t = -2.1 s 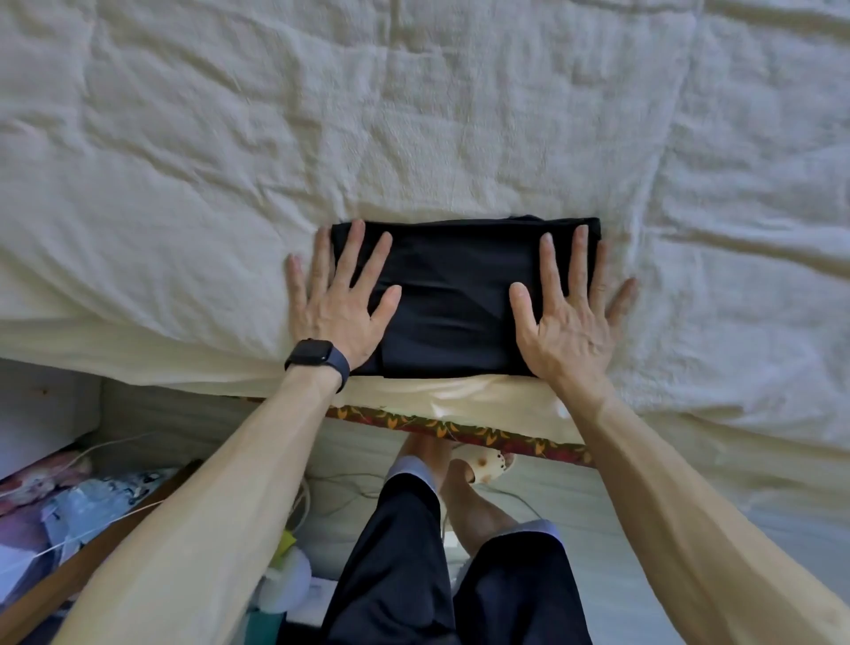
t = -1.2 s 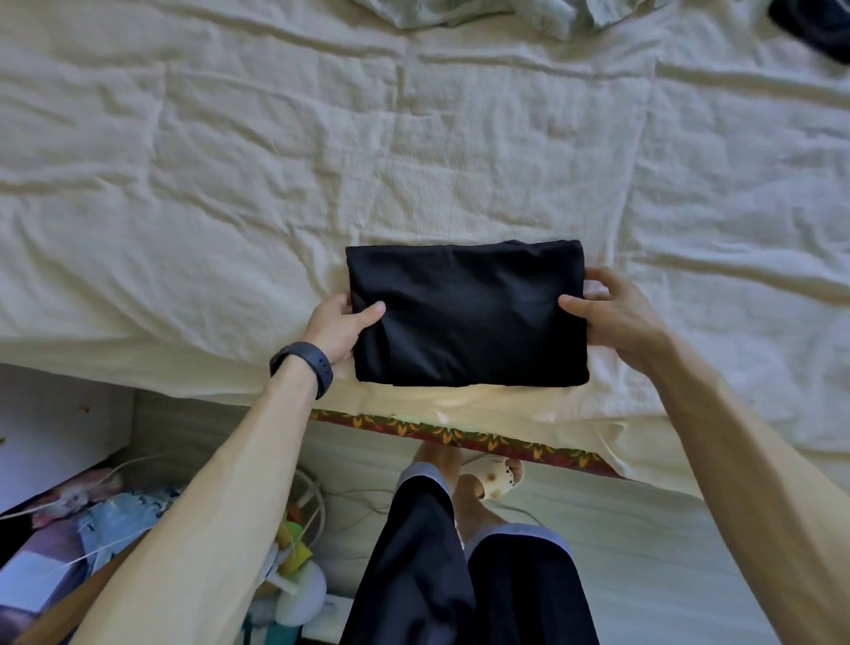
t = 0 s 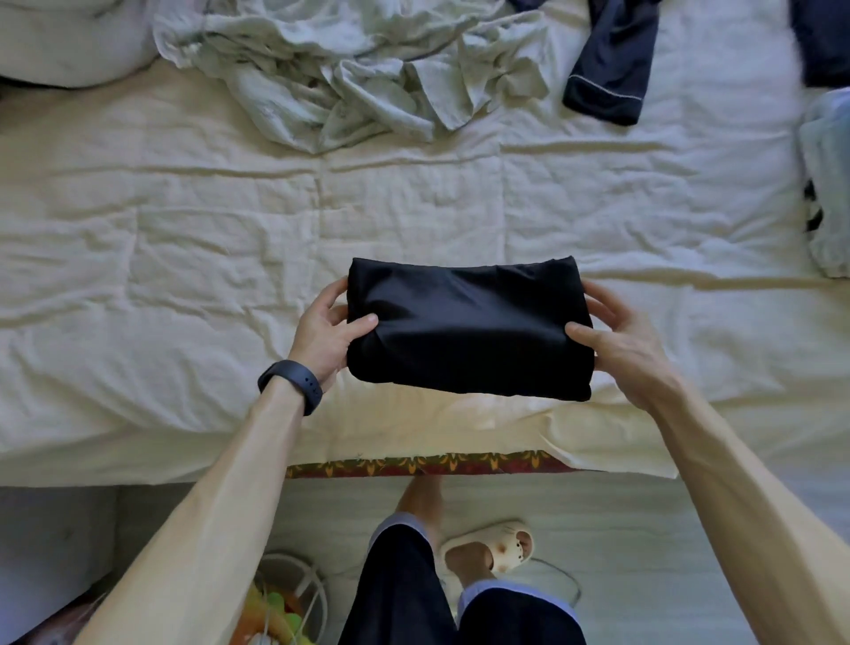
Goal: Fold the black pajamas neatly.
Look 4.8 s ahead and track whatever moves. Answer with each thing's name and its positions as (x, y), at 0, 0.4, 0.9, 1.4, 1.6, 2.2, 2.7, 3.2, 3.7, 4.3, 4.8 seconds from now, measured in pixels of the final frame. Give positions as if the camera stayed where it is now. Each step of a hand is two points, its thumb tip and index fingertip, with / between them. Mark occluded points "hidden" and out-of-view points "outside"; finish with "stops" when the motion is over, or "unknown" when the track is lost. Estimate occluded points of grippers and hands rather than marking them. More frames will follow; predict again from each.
folded black pajama pants: (469, 327) outside hidden hidden hidden hidden hidden outside outside outside outside
left hand: (375, 317)/(362, 276) (722, 256)/(744, 149) unknown
right hand: (570, 328)/(568, 277) outside unknown

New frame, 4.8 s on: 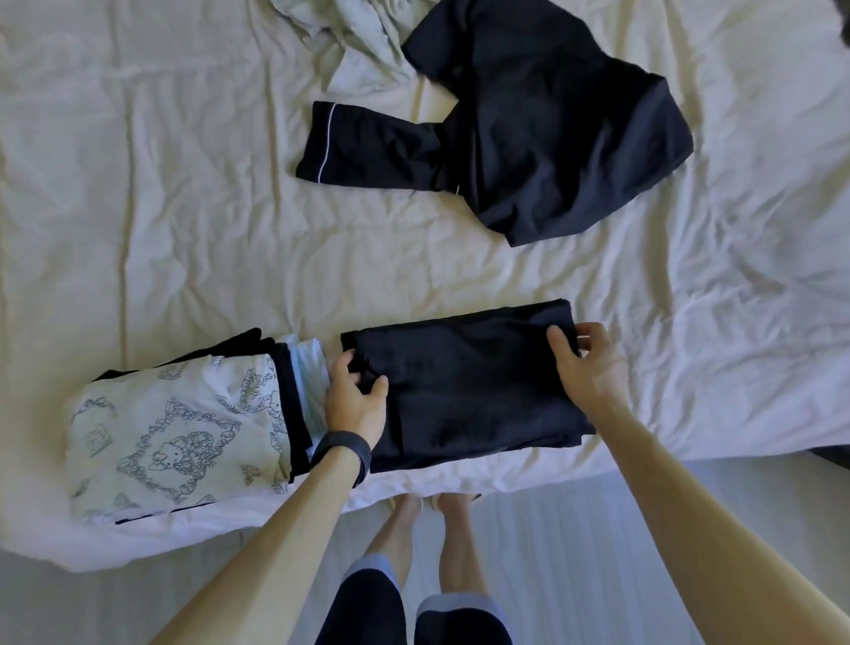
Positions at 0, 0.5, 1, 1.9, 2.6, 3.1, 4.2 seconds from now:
left hand: (382, 375)/(354, 351) (369, 389)/(345, 355) (456, 403)/(436, 349) (447, 387)/(422, 338) (388, 426)/(383, 360) outside unknown
right hand: (559, 327)/(567, 333) (559, 305)/(569, 314) (500, 361)/(517, 317) (503, 359)/(515, 319) (624, 461)/(633, 410) unknown

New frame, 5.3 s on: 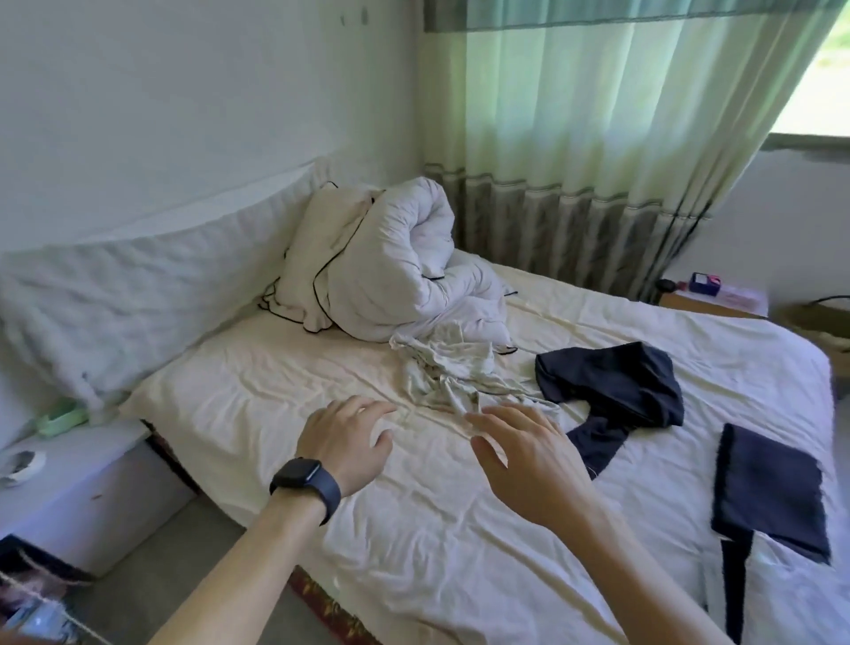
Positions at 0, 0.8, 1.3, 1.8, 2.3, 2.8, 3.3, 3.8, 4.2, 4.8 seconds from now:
black pajama shirt with white piping: (615, 388) (615, 388) (620, 411) (582, 418) (512, 480) (450, 484) (474, 531) (432, 515) (466, 540) outside
left hand: (387, 427)/(394, 402) (459, 480)/(467, 472) (473, 495)/(472, 467) (505, 500)/(499, 499) (358, 562)/(367, 559) (386, 482)/(396, 427) (428, 446)/(442, 442) (473, 415)/(491, 395) (417, 462)/(396, 509) (483, 600)/(454, 612)
right hand: (478, 438)/(468, 416) (519, 482)/(520, 475) (575, 470)/(588, 460) (493, 550)/(483, 538) (454, 516)/(467, 530) (481, 459)/(466, 437) (599, 520)/(570, 499) (463, 415)/(461, 398) (482, 432)/(473, 425) (519, 597)/(510, 581)

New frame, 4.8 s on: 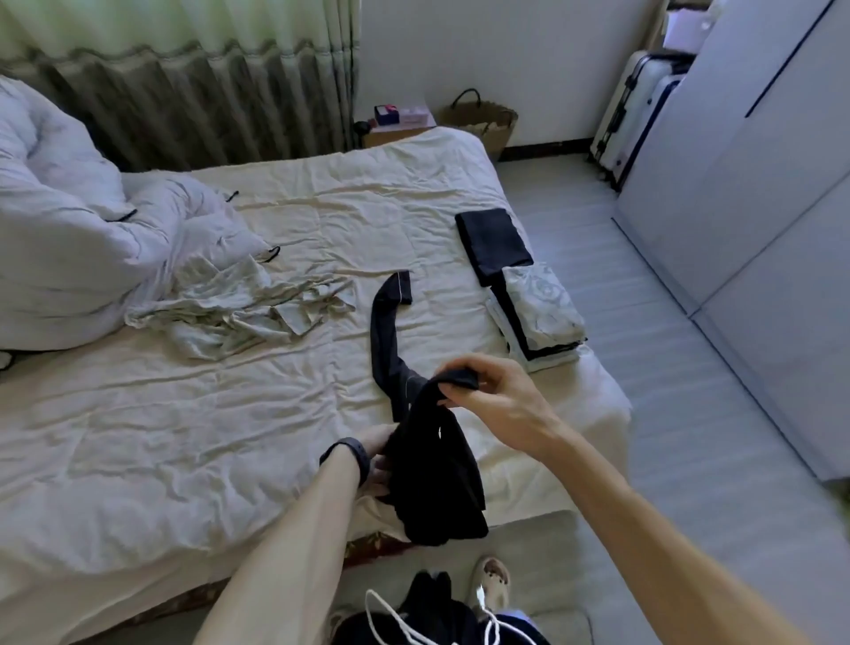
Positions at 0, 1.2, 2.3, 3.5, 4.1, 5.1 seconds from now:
black pajama shirt with white piping: (432, 465) (218, 395) (327, 403) (326, 378) (155, 288) (277, 292)
left hand: (405, 431)/(395, 456) (142, 378)/(140, 363) (243, 360)/(245, 352) (300, 227)/(309, 228) outside (107, 119)/(107, 78)
right hand: (440, 389)/(431, 382) (249, 273)/(244, 270) (414, 261)/(406, 255) (313, 189)/(298, 176) (308, 321)/(286, 308) (315, 264)/(312, 259)

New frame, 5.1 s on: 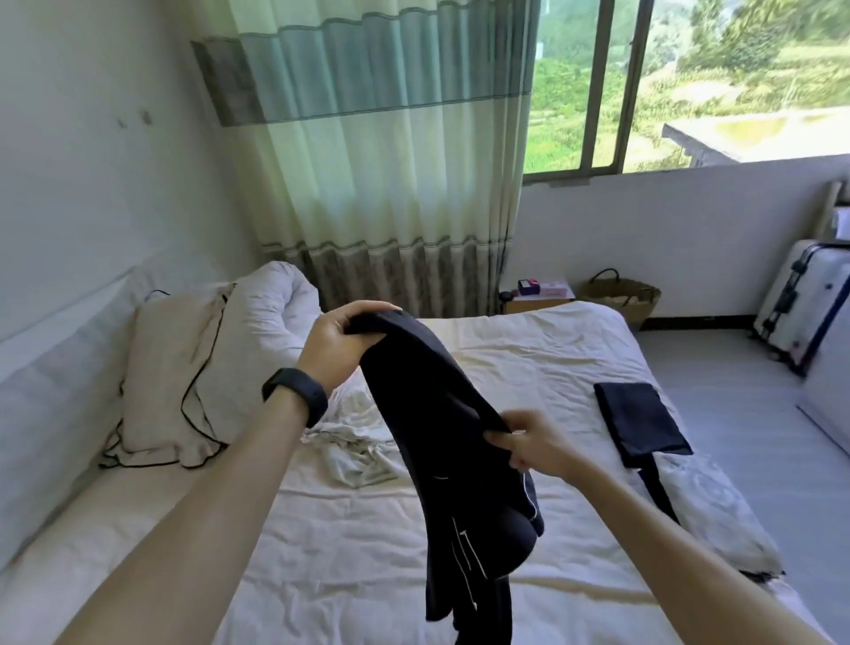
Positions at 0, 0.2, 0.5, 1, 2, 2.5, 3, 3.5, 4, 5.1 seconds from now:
black pajama shirt with white piping: (458, 459) (458, 468) (464, 503) (500, 501) (478, 556) (495, 541) (486, 564) (486, 590) (489, 578) (496, 574)
left hand: (388, 332)/(396, 311) (355, 378)/(360, 360) (458, 424)/(428, 364) (494, 410)/(486, 395) (486, 491)/(439, 444) (441, 438)/(449, 447) (413, 460)/(423, 441) (414, 510)/(415, 522) (402, 457)/(395, 457) (392, 510)/(401, 496)
right hand: (485, 436)/(484, 431) (520, 372)/(512, 369) (504, 368)/(488, 366) (530, 391)/(516, 349) (485, 408)/(473, 412) (537, 418)/(551, 435) (575, 475)/(560, 481) (580, 504)/(569, 489) (576, 503)/(582, 497) (603, 455)/(592, 450)

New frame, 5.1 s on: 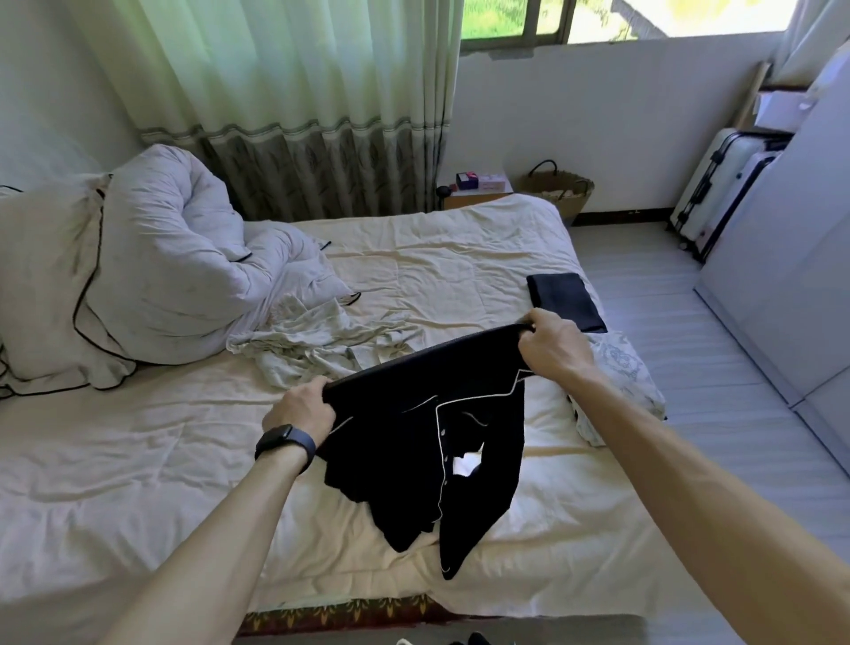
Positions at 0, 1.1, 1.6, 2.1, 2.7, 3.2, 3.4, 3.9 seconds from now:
black pajama shirt with white piping: (428, 446) (368, 444) (280, 493) (253, 513) (322, 569) (369, 513) (378, 416) (404, 415)
left hand: (323, 402)/(332, 389) (195, 329)/(193, 345) (82, 304)/(88, 307) (34, 302)/(2, 334) (69, 502)/(57, 501) (222, 381)/(191, 403) (272, 331)/(247, 350) (322, 351)/(319, 356)
right hand: (529, 329)/(519, 327) (480, 325)/(471, 350) (440, 347)/(448, 374) (425, 287)/(455, 331) (553, 436)/(612, 477) (516, 370)/(546, 396) (481, 320)/(506, 340) (468, 338)/(476, 347)

